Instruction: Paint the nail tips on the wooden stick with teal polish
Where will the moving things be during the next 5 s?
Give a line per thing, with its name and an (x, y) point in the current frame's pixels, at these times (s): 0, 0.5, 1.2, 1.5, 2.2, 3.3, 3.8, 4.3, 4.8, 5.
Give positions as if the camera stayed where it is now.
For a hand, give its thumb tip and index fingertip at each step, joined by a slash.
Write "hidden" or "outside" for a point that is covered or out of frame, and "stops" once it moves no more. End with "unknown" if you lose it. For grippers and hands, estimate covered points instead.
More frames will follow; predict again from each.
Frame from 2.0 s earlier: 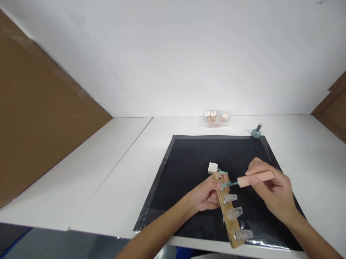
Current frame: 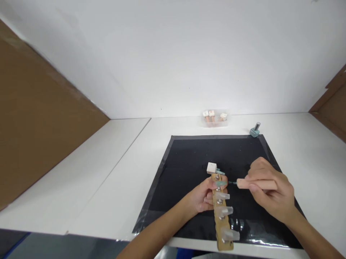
wooden stick with nail tips: (222, 211) (222, 211) (221, 212) (221, 213) (221, 213) (226, 211) (225, 205) (226, 203) (226, 205) (225, 206)
pink-handled polish brush: (255, 184) (250, 185) (249, 183) (249, 184) (248, 185) (252, 189) (252, 178) (247, 184) (250, 188) (252, 178)
left hand: (220, 186)/(218, 188) (222, 187)/(218, 188) (221, 187)/(217, 188) (220, 187)/(216, 187) (219, 189)/(218, 189) (225, 199)/(220, 194) (227, 197)/(220, 191) (228, 200)/(221, 191) (229, 199)/(221, 191) (224, 196)/(219, 190)
right hand: (244, 180)/(243, 188) (243, 181)/(242, 187) (243, 179)/(243, 185) (243, 179)/(242, 187) (242, 180)/(242, 187) (244, 185)/(244, 191) (244, 174)/(245, 187) (241, 178)/(245, 194) (242, 181)/(243, 192) (245, 175)/(246, 184)

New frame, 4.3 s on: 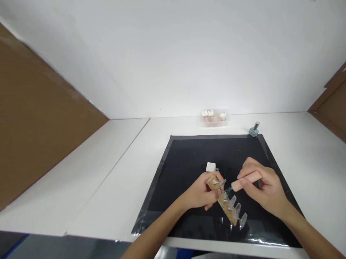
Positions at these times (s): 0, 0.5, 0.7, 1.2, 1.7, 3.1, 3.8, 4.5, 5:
wooden stick with nail tips: (224, 201) (225, 203) (224, 204) (224, 205) (223, 207) (224, 191) (215, 183) (223, 190) (222, 191)
pink-handled polish brush: (245, 181) (248, 186) (250, 175) (245, 189) (246, 183) (251, 158) (241, 159) (245, 180) (247, 175)
left hand: (227, 199)/(220, 189) (228, 197)/(220, 189) (222, 194)/(218, 189) (222, 191)/(217, 187) (221, 189)/(215, 188) (213, 177)/(217, 177) (218, 183)/(214, 182) (226, 195)/(223, 188) (227, 196)/(222, 190)
right hand: (240, 176)/(243, 192) (241, 179)/(241, 189) (244, 172)/(244, 182) (238, 185)/(237, 186) (240, 180)/(238, 183) (252, 158)/(245, 155) (241, 162)/(234, 156) (240, 181)/(238, 188) (240, 178)/(241, 184)

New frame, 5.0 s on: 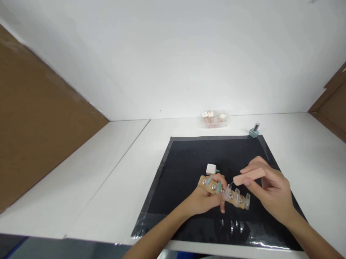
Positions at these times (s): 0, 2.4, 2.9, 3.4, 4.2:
wooden stick with nail tips: (224, 192) (230, 199) (237, 209) stops
pink-handled polish brush: (248, 176) (255, 186) (254, 182) (253, 178) (249, 182)
white square polish bottle: (211, 169) (211, 169) (211, 169) (212, 173) (203, 169)
left hand: (228, 198)/(223, 192) (234, 197)/(227, 192) (241, 209)/(232, 200) (209, 178)/(205, 173) (195, 167)/(211, 166)
right hand: (242, 179)/(242, 185) (245, 188)/(261, 200) (243, 180)/(260, 191) (243, 176)/(256, 186) (249, 185)/(239, 181)

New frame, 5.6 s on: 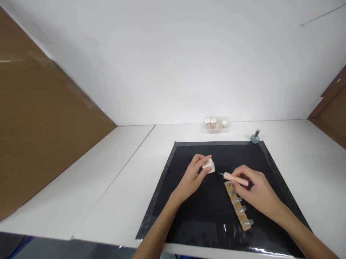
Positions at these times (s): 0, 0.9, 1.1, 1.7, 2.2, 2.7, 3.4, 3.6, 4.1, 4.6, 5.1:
wooden stick with nail tips: (238, 206) (238, 206) (238, 206) (238, 206) (238, 206) (238, 206) (238, 206) (238, 206) (238, 206) (238, 206) (244, 218)
pink-handled polish brush: (235, 178) (229, 182) (229, 182) (229, 182) (234, 180) (233, 180) (237, 174) (237, 173) (239, 170) (246, 164) (253, 155)
left hand: (209, 166)/(214, 156) (209, 168)/(216, 158) (212, 172)/(216, 163) (209, 171)/(215, 163) (204, 164)/(209, 156) (202, 162)/(208, 156) (215, 165)/(211, 166) (213, 166)/(211, 171) (206, 166)/(207, 164) (222, 200)/(229, 170) (227, 218)/(237, 191)
right hand: (235, 180)/(233, 182) (230, 182)/(232, 188) (230, 181)/(228, 188) (227, 182)/(230, 188) (230, 181)/(235, 186) (231, 176)/(236, 183) (236, 168)/(236, 176) (236, 167)/(236, 176) (240, 164)/(239, 173) (247, 158)/(245, 165) (254, 152)/(249, 152)

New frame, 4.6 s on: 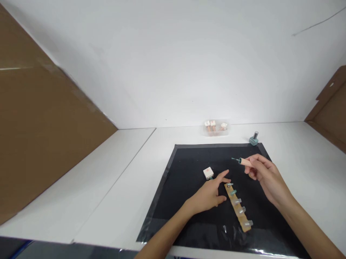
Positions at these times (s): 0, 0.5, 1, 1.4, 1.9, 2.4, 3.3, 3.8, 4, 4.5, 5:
wooden stick with nail tips: (238, 206) (246, 216) (230, 181) (226, 188) (223, 182) (226, 186) (223, 186) (223, 187) (223, 188) (224, 189) (226, 190)
pink-handled polish brush: (247, 163) (253, 154) (242, 160) (233, 165) (251, 169) (245, 177) (251, 175) (248, 174) (245, 177) (248, 180) (250, 177)
left hand: (224, 200)/(230, 170) (229, 216)/(238, 190) (218, 188)/(216, 165) (229, 190)/(227, 186) (229, 182)/(224, 185) (232, 196)/(227, 189) (230, 185)/(223, 185) (229, 187)/(224, 187) (230, 189)/(223, 189) (225, 198)/(224, 190) (225, 201)/(225, 193)
right hand: (248, 156)/(246, 164) (254, 152)/(249, 152) unknown

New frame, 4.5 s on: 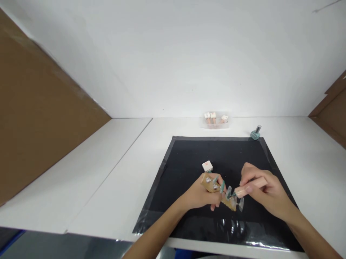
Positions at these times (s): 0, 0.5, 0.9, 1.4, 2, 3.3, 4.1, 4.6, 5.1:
pink-handled polish brush: (250, 187) (252, 182) (247, 187) (251, 183) (252, 185) (249, 188) (249, 184) (244, 186) (243, 185)
left hand: (222, 202)/(222, 192) (222, 204)/(222, 196) (224, 204)/(222, 197) (223, 205)/(222, 197) (224, 207)/(222, 199) (230, 201)/(221, 194) (228, 197)/(221, 192) (224, 193)/(218, 190) (227, 193)/(219, 188)
right hand: (240, 180)/(243, 189) (239, 174)/(245, 188) (238, 176)/(244, 190) (239, 175)/(245, 189) (239, 175)/(244, 189) (243, 182)/(243, 188) (238, 181)/(240, 186) (240, 186)/(236, 189) (236, 187)/(235, 191)

